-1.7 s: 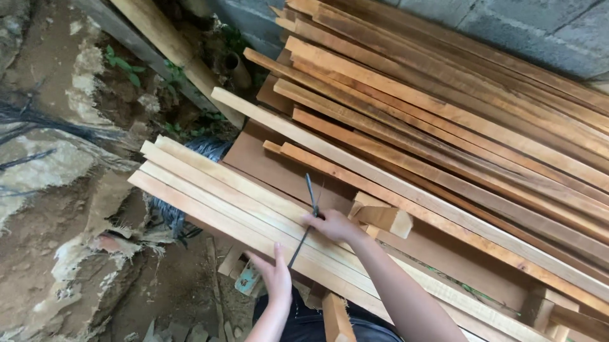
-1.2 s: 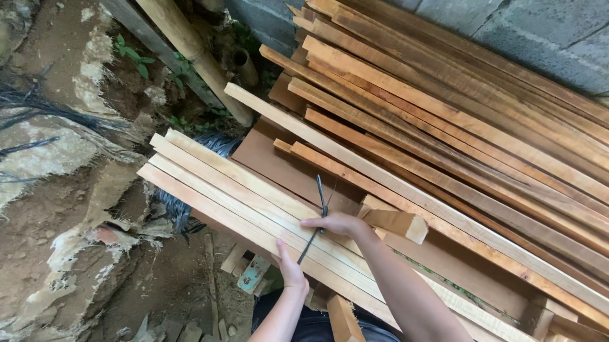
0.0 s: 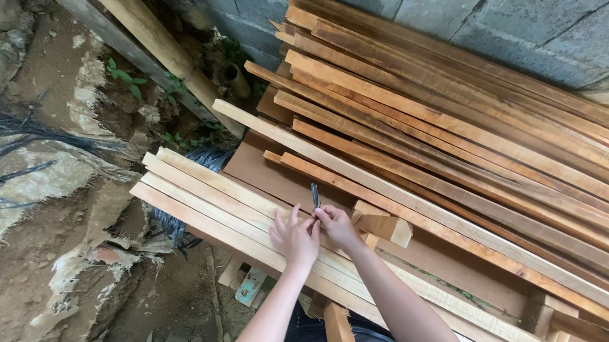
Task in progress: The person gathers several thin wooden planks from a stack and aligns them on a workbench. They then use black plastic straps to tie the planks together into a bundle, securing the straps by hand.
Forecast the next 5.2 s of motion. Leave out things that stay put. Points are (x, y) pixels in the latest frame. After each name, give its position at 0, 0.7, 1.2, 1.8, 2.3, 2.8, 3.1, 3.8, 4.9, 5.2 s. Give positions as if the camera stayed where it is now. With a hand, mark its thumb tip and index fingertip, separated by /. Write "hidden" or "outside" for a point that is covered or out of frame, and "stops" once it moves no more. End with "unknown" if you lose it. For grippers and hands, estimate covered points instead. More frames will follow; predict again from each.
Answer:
bundle of pale wooden planks: (357, 277) (357, 277) (363, 277) (364, 275) (382, 276) stops
black plastic strap: (316, 217) (313, 210) (318, 223) (319, 225) (307, 230) stops
left hand: (319, 225)/(316, 224) (317, 220)/(315, 220) (292, 246)/(287, 250) (295, 252)/(285, 253) (284, 254)/(259, 251) (183, 237)/(187, 234) (179, 227)/(182, 223) (181, 224)/(183, 217) (186, 223)/(186, 214) (188, 222)/(189, 218)
right hand: (317, 211)/(313, 217) (313, 200)/(308, 210) (299, 232)/(322, 224) (298, 237)/(318, 228) (293, 222)/(305, 187) (185, 255)/(195, 243) (210, 219)/(215, 216) (212, 217)/(221, 216) (223, 225)/(226, 220) (212, 236)/(220, 230)

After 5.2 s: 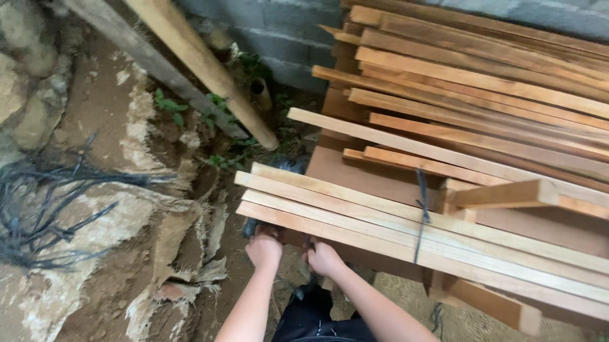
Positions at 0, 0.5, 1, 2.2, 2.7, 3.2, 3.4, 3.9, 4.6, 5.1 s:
bundle of pale wooden planks: (476, 251) (476, 251) (476, 251) (476, 251) (506, 277) (499, 270) (501, 270) (536, 281) (525, 273) (537, 277)
black plastic strap: (310, 247) (389, 228) (486, 228) (580, 288) (601, 279) (575, 281) (577, 282) outside outside outside
left hand: (275, 240)/(273, 236) (301, 248)/(273, 241) (429, 259)/(399, 234) outside/(599, 270) outside/(579, 259) outside/(566, 267) outside/(566, 266) outside (595, 329)/outside (593, 324)/outside
right hand: (308, 249)/(310, 241) (473, 249)/(470, 248) (551, 286)/(550, 283) (575, 335)/(565, 337) outside/(589, 313) (592, 308)/(558, 303) (594, 306)/(562, 302) outside/(597, 313) outside/(597, 300) outside

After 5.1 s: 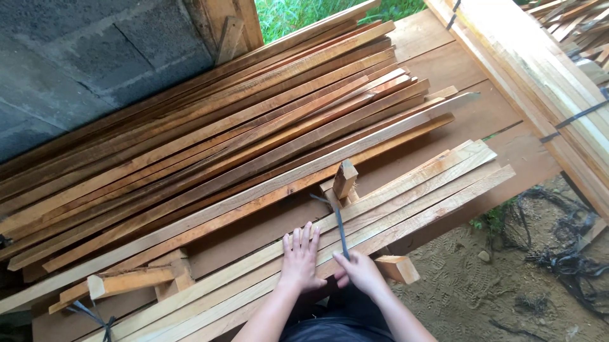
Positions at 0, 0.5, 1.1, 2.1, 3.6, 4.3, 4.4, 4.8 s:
black plastic strap: (341, 231) (338, 210) (344, 255) (349, 287) (348, 277) (320, 222) (316, 223) (315, 224)
left hand: (323, 284)/(314, 227) (326, 287)/(317, 230) (328, 281)/(318, 226) (334, 286)/(322, 228) (319, 209)/(313, 218) (310, 226)/(310, 224) (313, 229)/(313, 226) (315, 222)/(317, 229)
right hand: (334, 254)/(338, 267) (334, 209)/(332, 206) (348, 281)/(349, 273) (341, 276)/(337, 271) (348, 283)/(355, 288) (320, 231)/(314, 226) (313, 234)/(312, 225) (313, 231)/(313, 235)

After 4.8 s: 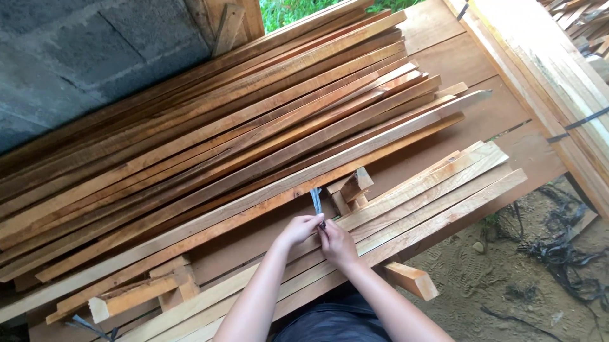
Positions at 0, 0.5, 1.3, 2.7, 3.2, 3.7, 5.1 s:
black plastic strap: (321, 220) (320, 222) (317, 220) (321, 234) (317, 228) (319, 226) (325, 227)
left hand: (319, 217)/(321, 224) (320, 215)/(321, 226) (317, 223)/(321, 222) (316, 215)/(317, 224) (312, 210)/(318, 221) (313, 203)/(316, 208) (321, 211)/(321, 222)
right hand: (320, 228)/(319, 232) (324, 221)/(319, 223) (323, 228)/(320, 215) (324, 237)/(319, 237) (320, 228)/(317, 227) (326, 234)/(325, 230) (329, 232)/(329, 225)

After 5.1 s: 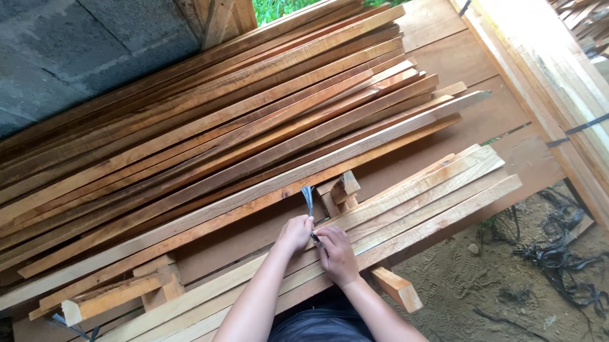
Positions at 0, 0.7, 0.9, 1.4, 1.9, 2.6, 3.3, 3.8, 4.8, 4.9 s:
black plastic strap: (313, 235) (312, 235) (311, 235) (312, 244) (314, 242) (313, 247) (312, 244) (312, 235) (313, 246) (314, 243)
left hand: (310, 217)/(310, 228) (308, 216)/(309, 226) (307, 214)/(311, 225) (305, 210)/(308, 219) (308, 211)/(313, 225) (312, 218)/(310, 227) (311, 215)/(316, 227) (308, 212)/(312, 219) (306, 227)/(302, 242) (305, 227)/(302, 240)
right hand: (316, 242)/(317, 235) (317, 246)/(315, 239) (319, 247)/(316, 240) (319, 253)/(318, 247) (318, 256)/(318, 249) (317, 254)/(318, 249) (315, 256)/(316, 248) (317, 244)/(318, 245) (317, 254)/(317, 249) (316, 254)/(316, 247)

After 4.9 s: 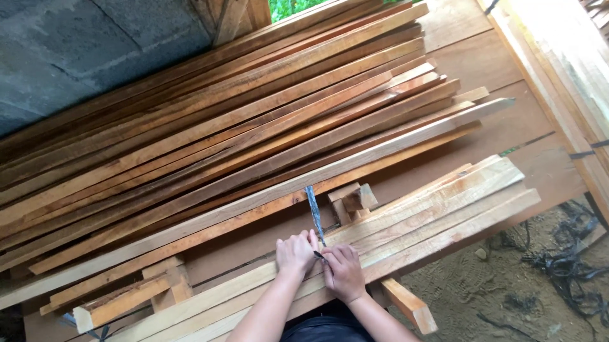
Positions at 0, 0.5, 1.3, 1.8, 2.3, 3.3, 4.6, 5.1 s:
black plastic strap: (320, 250) (320, 250) (319, 245) (321, 248) (322, 232) (316, 232) (318, 234) (323, 236)
left hand: (312, 233)/(308, 246) (323, 234)/(320, 241) (316, 221)/(320, 231) (315, 223)/(320, 232) (313, 217)/(320, 226) (309, 228)/(309, 230) (314, 234)/(316, 232) (317, 238)/(316, 236)
right hand: (322, 262)/(322, 255) (322, 262)/(322, 255) (325, 257)/(323, 254) (326, 268)/(325, 263) (324, 234)/(319, 228) (317, 231)/(318, 232) (315, 233)/(319, 228) (322, 243)/(320, 239)

